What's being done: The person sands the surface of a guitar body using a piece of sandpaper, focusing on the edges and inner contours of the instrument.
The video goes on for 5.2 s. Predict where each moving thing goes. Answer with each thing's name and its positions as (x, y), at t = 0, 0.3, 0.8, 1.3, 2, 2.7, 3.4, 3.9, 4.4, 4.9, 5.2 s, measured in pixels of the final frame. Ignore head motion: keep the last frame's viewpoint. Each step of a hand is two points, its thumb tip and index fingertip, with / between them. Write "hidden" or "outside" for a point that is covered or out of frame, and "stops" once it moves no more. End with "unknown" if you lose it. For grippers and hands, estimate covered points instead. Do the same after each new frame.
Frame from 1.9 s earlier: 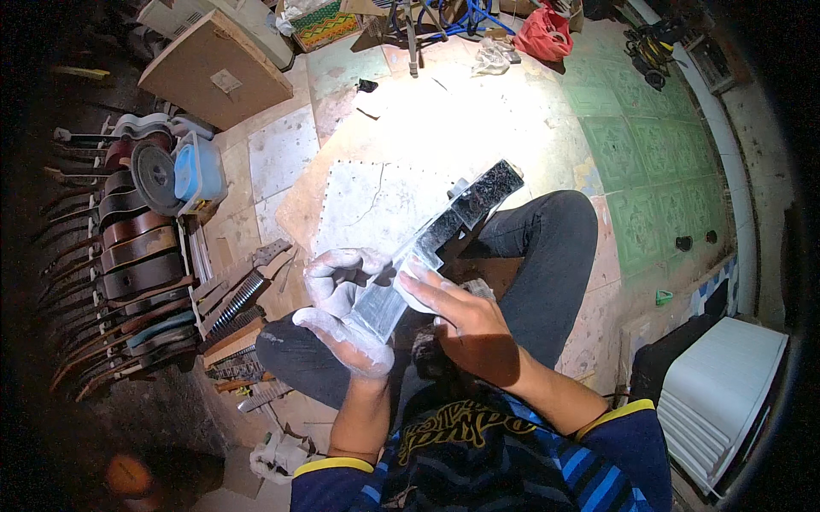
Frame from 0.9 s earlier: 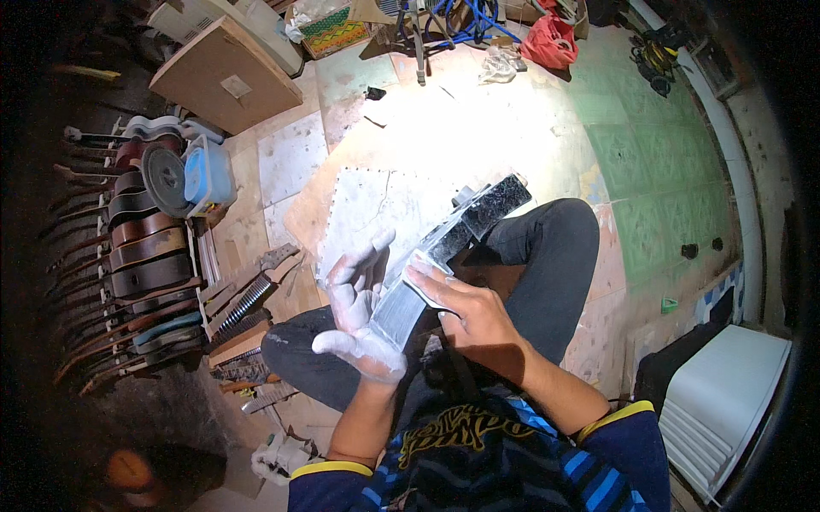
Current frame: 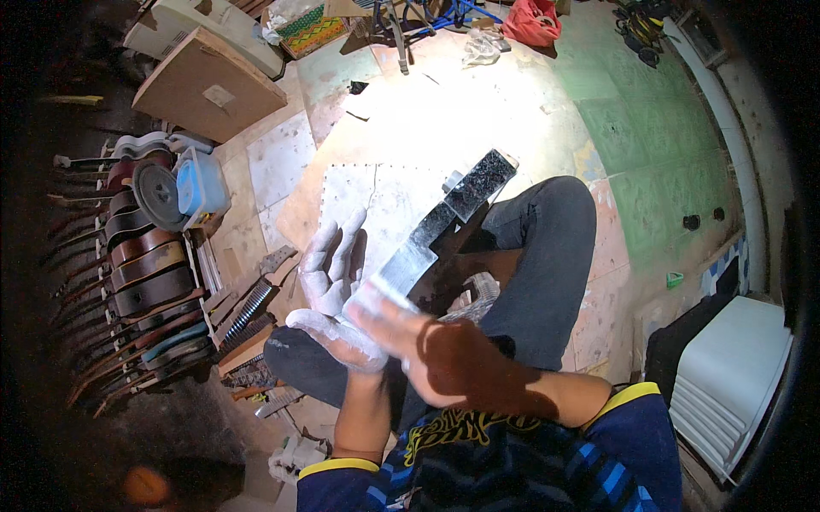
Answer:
black electric guitar body: (430, 236) (430, 238) (433, 235) (437, 236) (434, 237) (436, 239) (440, 242) (413, 238) (407, 221) (409, 213) (373, 211)
folded white sandpaper: (383, 297) (392, 307) (390, 310) (394, 315) (376, 288) (394, 321) (387, 308) (485, 234) (359, 299) (415, 231) (464, 241)
left hand: (275, 320)/(326, 223) (269, 325)/(321, 222) (274, 358)/(298, 208) (288, 387)/(301, 217) (295, 396)/(309, 221) (303, 396)/(310, 226) (366, 304)/(321, 235) (327, 299)/(314, 249) (304, 281)/(326, 283) (314, 278)/(311, 265) (291, 220)/(267, 226)
right hand: (406, 340)/(363, 301) (412, 359)/(370, 315) (411, 365)/(365, 320) (422, 368)/(369, 324) (408, 359)/(356, 311) (423, 374)/(373, 328) (418, 358)/(384, 317) (496, 273)/(482, 224) (393, 341)/(344, 309) (437, 265)/(413, 229) (462, 264)/(457, 240)

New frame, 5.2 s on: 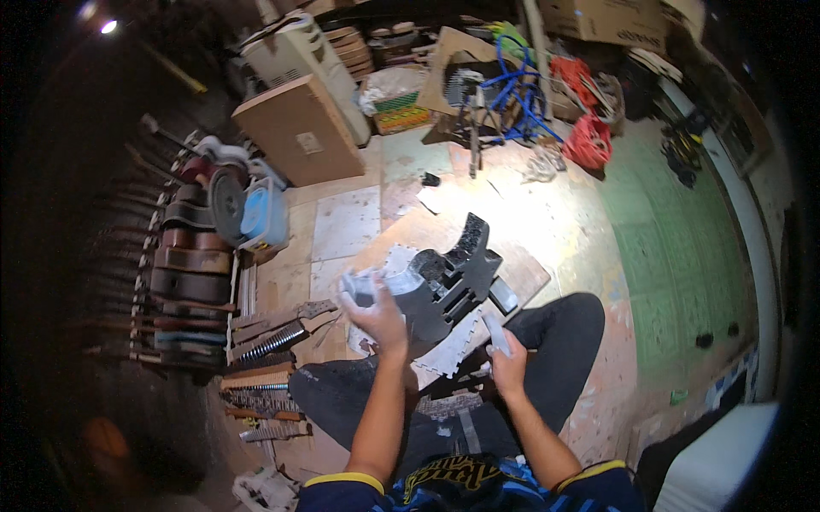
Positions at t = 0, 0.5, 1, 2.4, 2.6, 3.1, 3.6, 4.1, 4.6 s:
black electric guitar body: (436, 288) (438, 291) (437, 293) (469, 297) (471, 303) (473, 305) (469, 302) (464, 299) (471, 300)
folded white sandpaper: (495, 332) (487, 339) (402, 305) (446, 317) (449, 328) stops
left hand: (372, 274)/(350, 272) (357, 278)/(368, 267) (353, 297)/(370, 292) (389, 345)/(402, 302) (409, 365)/(408, 305) (437, 362)/(416, 306) (433, 342)/(413, 313) (428, 336)/(420, 317) (430, 337)/(420, 322)
right hand: (489, 350)/(490, 329) (483, 351)/(483, 331) (403, 353)/(388, 314) (459, 358)/(437, 319) (468, 365)/(442, 330) (471, 372)/(446, 332) (476, 360)/(455, 320) (470, 351)/(449, 310) (476, 354)/(451, 314)

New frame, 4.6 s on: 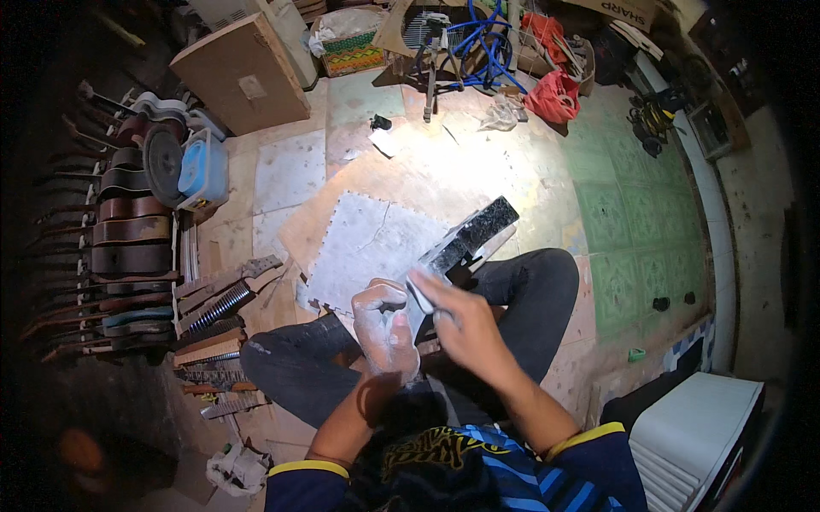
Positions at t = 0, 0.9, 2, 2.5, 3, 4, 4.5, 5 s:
black electric guitar body: (446, 260) (444, 258) (443, 261) (464, 273) (464, 275) (458, 276) (460, 276) (470, 273)
folded white sandpaper: (422, 288) (418, 273) (414, 276) (407, 323) (408, 329) (421, 331) (415, 321) (430, 296)
left hand: (398, 307)/(384, 288) (393, 302)/(391, 292) (387, 305)/(388, 294) (380, 355)/(372, 261) (364, 358)/(359, 253) (399, 301)/(355, 242) (396, 319)/(357, 245) (427, 327)/(347, 239)
right hand: (448, 319)/(417, 274) (442, 308)/(418, 264) (440, 307)/(415, 266) (447, 359)/(411, 319) (442, 365)/(412, 326) (428, 374)/(400, 338) (432, 370)/(400, 330) (424, 341)/(412, 295)

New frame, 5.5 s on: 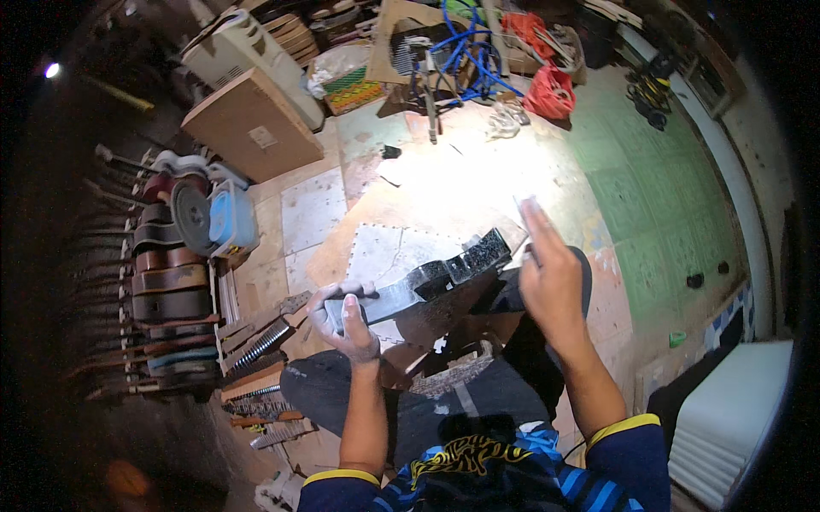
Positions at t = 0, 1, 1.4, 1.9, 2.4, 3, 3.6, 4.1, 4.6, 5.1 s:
black electric guitar body: (429, 287) (375, 305) (369, 310) (361, 310) (359, 314) (359, 317) (383, 300) (402, 275) (379, 298) hidden
folded white sandpaper: (525, 210) (429, 276) (417, 286) (407, 282) (394, 290) (390, 281) (423, 203) (486, 258) (387, 340) (390, 357)
left hand: (348, 298)/(334, 287) (316, 297)/(294, 303) (277, 305)/(272, 306) (367, 337)/(338, 310) (362, 333)/(313, 306) (342, 366)/(305, 330) (350, 354)/(323, 347) (370, 319)/(347, 324) (349, 360)/(342, 352) unknown
right hand: (525, 255)/(519, 208) (416, 296)/(422, 274) (406, 303)/(408, 279) (398, 305)/(398, 273) (391, 305)/(385, 273) (387, 294)/(380, 263) (426, 225)/(421, 196) (498, 286)/(492, 265) (405, 362)/(372, 332) (406, 391)/(378, 371)

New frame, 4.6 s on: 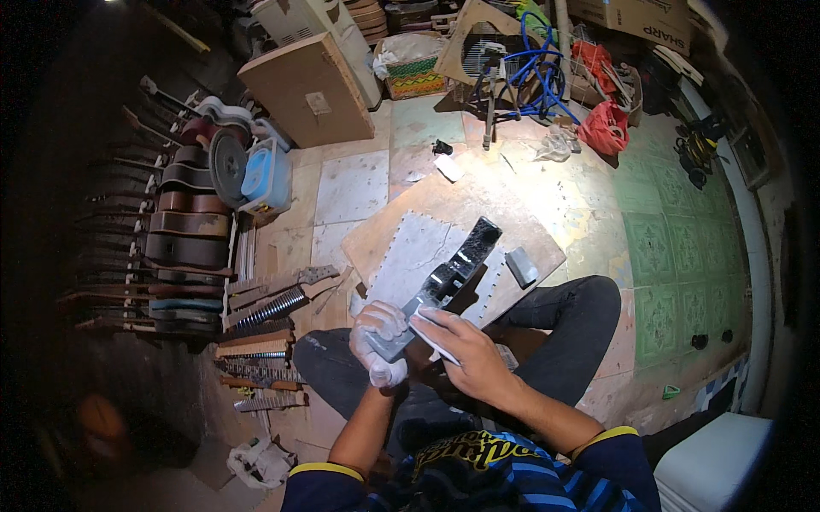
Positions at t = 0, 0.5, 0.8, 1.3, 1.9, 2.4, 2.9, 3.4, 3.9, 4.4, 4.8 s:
folded white sandpaper: (432, 330) (433, 347) (408, 350) (395, 342) (422, 344) (423, 343) (425, 338) (427, 341) (441, 322) stops
right hand: (443, 355)/(420, 319) (440, 384)/(421, 359) (430, 382)/(404, 369) (414, 373)/(391, 353) (430, 367)/(410, 356) (433, 380)/(411, 363) (443, 372)/(418, 355) (444, 378)/(420, 363) (454, 361)/(432, 340) (469, 351)/(441, 316) (465, 345)/(441, 312)

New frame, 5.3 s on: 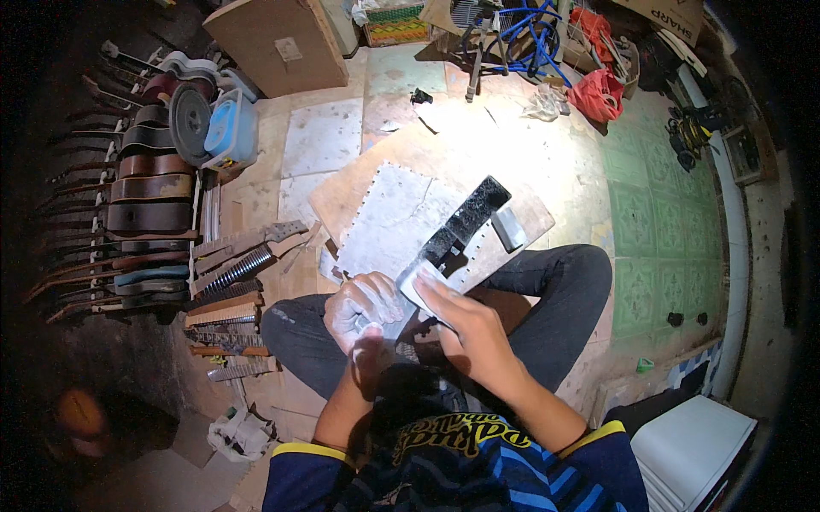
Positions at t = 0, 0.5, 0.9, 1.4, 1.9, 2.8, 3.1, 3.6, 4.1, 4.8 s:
black electric guitar body: (441, 251) (441, 246) (444, 248) (444, 249) (444, 245) (460, 260) (462, 263) (471, 269) (467, 262) (428, 226)
folded white sandpaper: (422, 285) (415, 277) (423, 284) (425, 290) (419, 274) (430, 298) (436, 305) (394, 324) (513, 216) (471, 277)
left hand: (387, 337)/(385, 325) (380, 328)/(383, 321) (373, 315)/(376, 311) (373, 311)/(376, 308) (375, 314)/(370, 309) (386, 321)/(382, 316) (381, 319)/(378, 309) (394, 341)/(372, 269) (396, 306)/(360, 270) (399, 212)/(381, 204)
right hand: (447, 319)/(420, 281) (445, 314)/(414, 272) (447, 318)/(421, 277) (443, 321)/(421, 278) (436, 310)/(413, 269) (447, 326)/(425, 281) (451, 339)/(427, 295) (429, 358)/(398, 313) (509, 261)/(502, 215) (469, 293)/(468, 269)

